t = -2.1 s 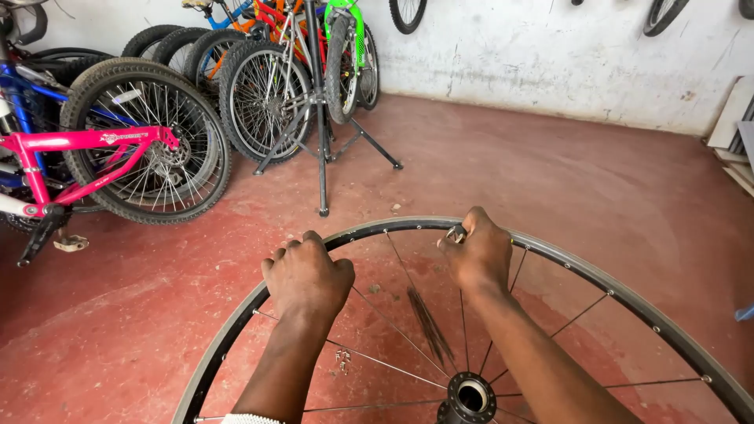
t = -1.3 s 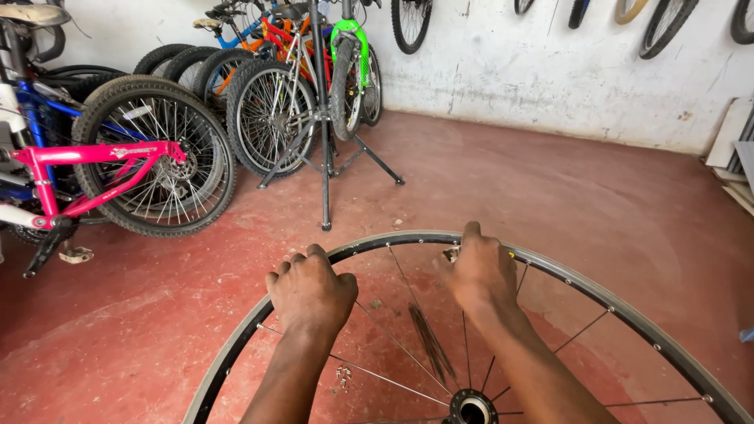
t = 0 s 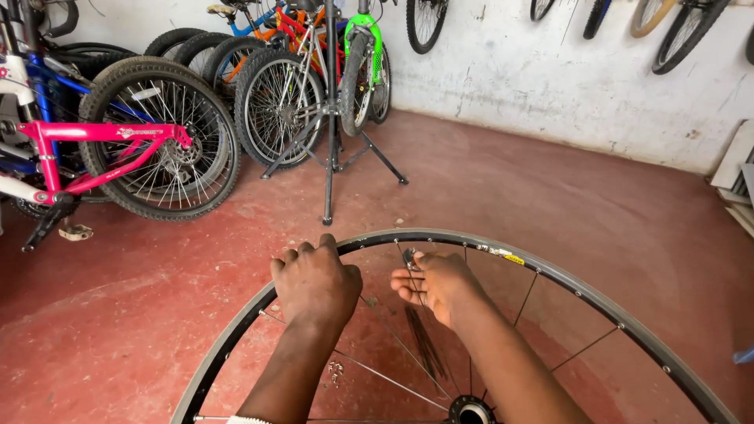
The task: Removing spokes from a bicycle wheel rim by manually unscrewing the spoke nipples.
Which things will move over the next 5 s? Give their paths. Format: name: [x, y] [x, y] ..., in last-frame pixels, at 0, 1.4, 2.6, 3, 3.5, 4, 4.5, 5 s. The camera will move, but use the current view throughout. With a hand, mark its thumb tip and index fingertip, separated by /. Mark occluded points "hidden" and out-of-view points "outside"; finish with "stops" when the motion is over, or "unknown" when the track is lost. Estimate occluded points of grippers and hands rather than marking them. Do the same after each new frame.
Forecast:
bicycle wheel without tire: [471, 413] [471, 420] [468, 404] [458, 396] [467, 403] stops
small round spoke wrench: [411, 258] [398, 254] [402, 260] [396, 254] [398, 255] [402, 252] [398, 255] [398, 257]
right hand: [420, 252]/[415, 258] [413, 245]/[399, 253] [392, 239]/[394, 262] [391, 269]/[403, 264] [405, 238]/[401, 258] [391, 266]/[406, 258] [400, 241]/[403, 247] [389, 248]/[400, 259]

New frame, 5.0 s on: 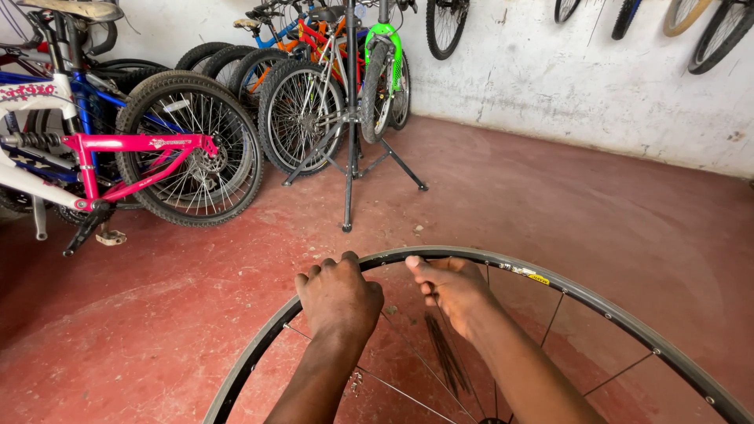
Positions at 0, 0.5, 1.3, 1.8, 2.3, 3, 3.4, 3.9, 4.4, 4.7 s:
right hand: [411, 260]/[422, 272] [416, 276]/[426, 260] [416, 257]/[428, 256] [435, 269]/[433, 268] [436, 263]/[423, 266] [435, 262]/[422, 271] [438, 254]/[421, 272] [436, 259]/[421, 270] [428, 257]/[422, 268] [424, 257]/[423, 268]

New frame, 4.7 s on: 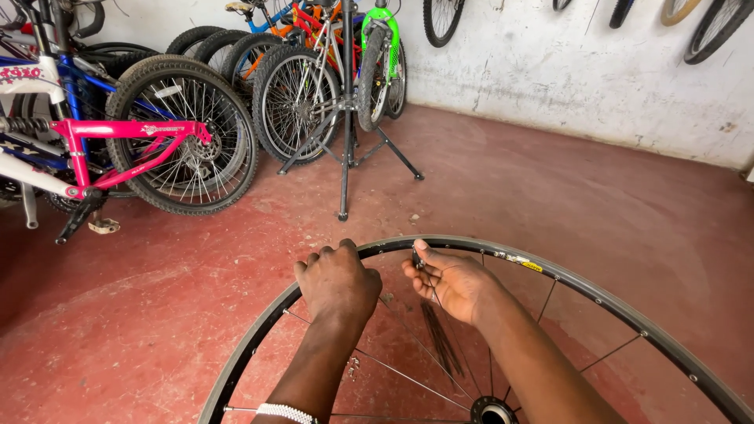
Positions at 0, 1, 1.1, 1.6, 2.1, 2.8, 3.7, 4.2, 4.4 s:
bicycle wheel without tire: [491, 412] [484, 414] [484, 412] [492, 411] [499, 404] [457, 398] [481, 401] [481, 418] [483, 420]
small round spoke wrench: [418, 259] [417, 254] [417, 256] [428, 274] [437, 278] [489, 296] [462, 275] [463, 269] [462, 268]
left hand: [367, 275]/[350, 264] [365, 275]/[349, 263] [363, 274]/[349, 263] [351, 258]/[356, 258] [359, 253]/[367, 256] [332, 261]/[318, 277] [357, 264]/[347, 282] [353, 264]/[342, 276] [352, 264]/[342, 275]
right hand: [418, 245]/[418, 256] [404, 268]/[427, 253] [404, 264]/[429, 254] [433, 260]/[424, 278] [444, 267]/[434, 282] [501, 299]/[495, 289] [472, 266]/[461, 275] [478, 265]/[471, 265] [477, 265]/[470, 264]

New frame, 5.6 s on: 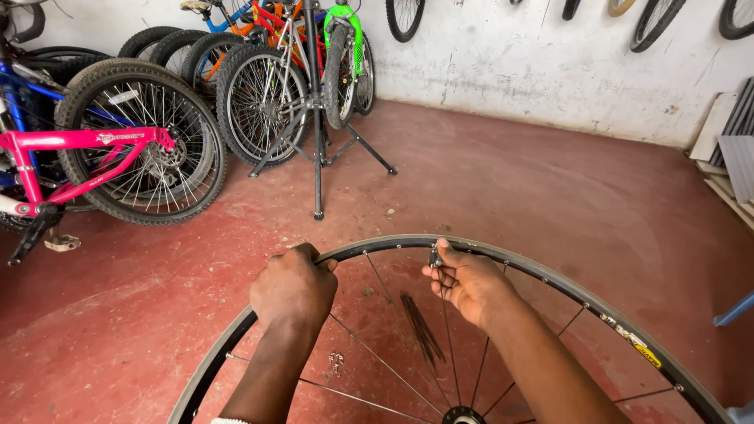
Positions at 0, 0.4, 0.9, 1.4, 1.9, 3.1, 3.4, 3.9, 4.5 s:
right hand: [438, 237]/[438, 257] [419, 254]/[433, 271] [417, 267]/[421, 271] [441, 233]/[424, 258] [418, 263]/[441, 254] [432, 238]/[448, 258] [423, 245]/[432, 261] [424, 262]/[442, 254] [451, 252]/[443, 254]

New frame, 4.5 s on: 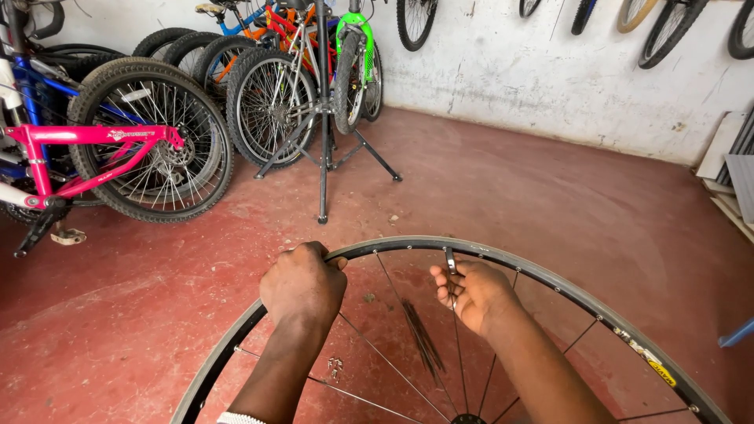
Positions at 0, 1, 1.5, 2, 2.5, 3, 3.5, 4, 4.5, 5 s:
right hand: [459, 260]/[451, 261] [467, 252]/[442, 262] [463, 254]/[446, 261] [447, 247]/[440, 258] [451, 245]/[445, 252] [446, 242]/[441, 247] [436, 251]/[438, 267] [461, 235]/[448, 264] [462, 234]/[438, 260] [450, 232]/[441, 262]

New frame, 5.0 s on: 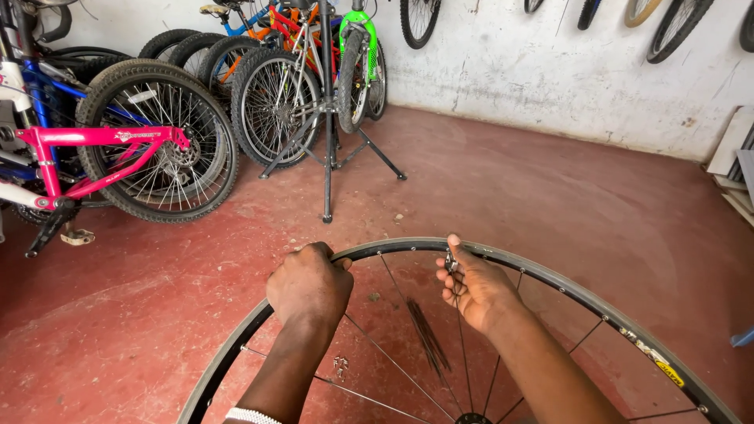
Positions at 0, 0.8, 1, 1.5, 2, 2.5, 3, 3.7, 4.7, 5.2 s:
bicycle wheel without tire: [472, 419] [471, 419] [473, 416] [481, 410] [479, 415] [478, 420] outside [482, 411] [486, 409] [479, 414]
small round spoke wrench: [451, 260] [427, 264] [420, 265] [403, 267] [387, 270] [388, 266] [389, 263] [387, 268] [394, 266] [392, 262]
right hand: [452, 232]/[443, 261] [439, 253]/[447, 273] [463, 243]/[462, 271] [406, 242]/[403, 261] [391, 254]/[390, 263] [395, 253]/[392, 261] [393, 248]/[390, 261] [375, 253]/[381, 261] [393, 247]/[396, 267] [376, 269]/[400, 286]

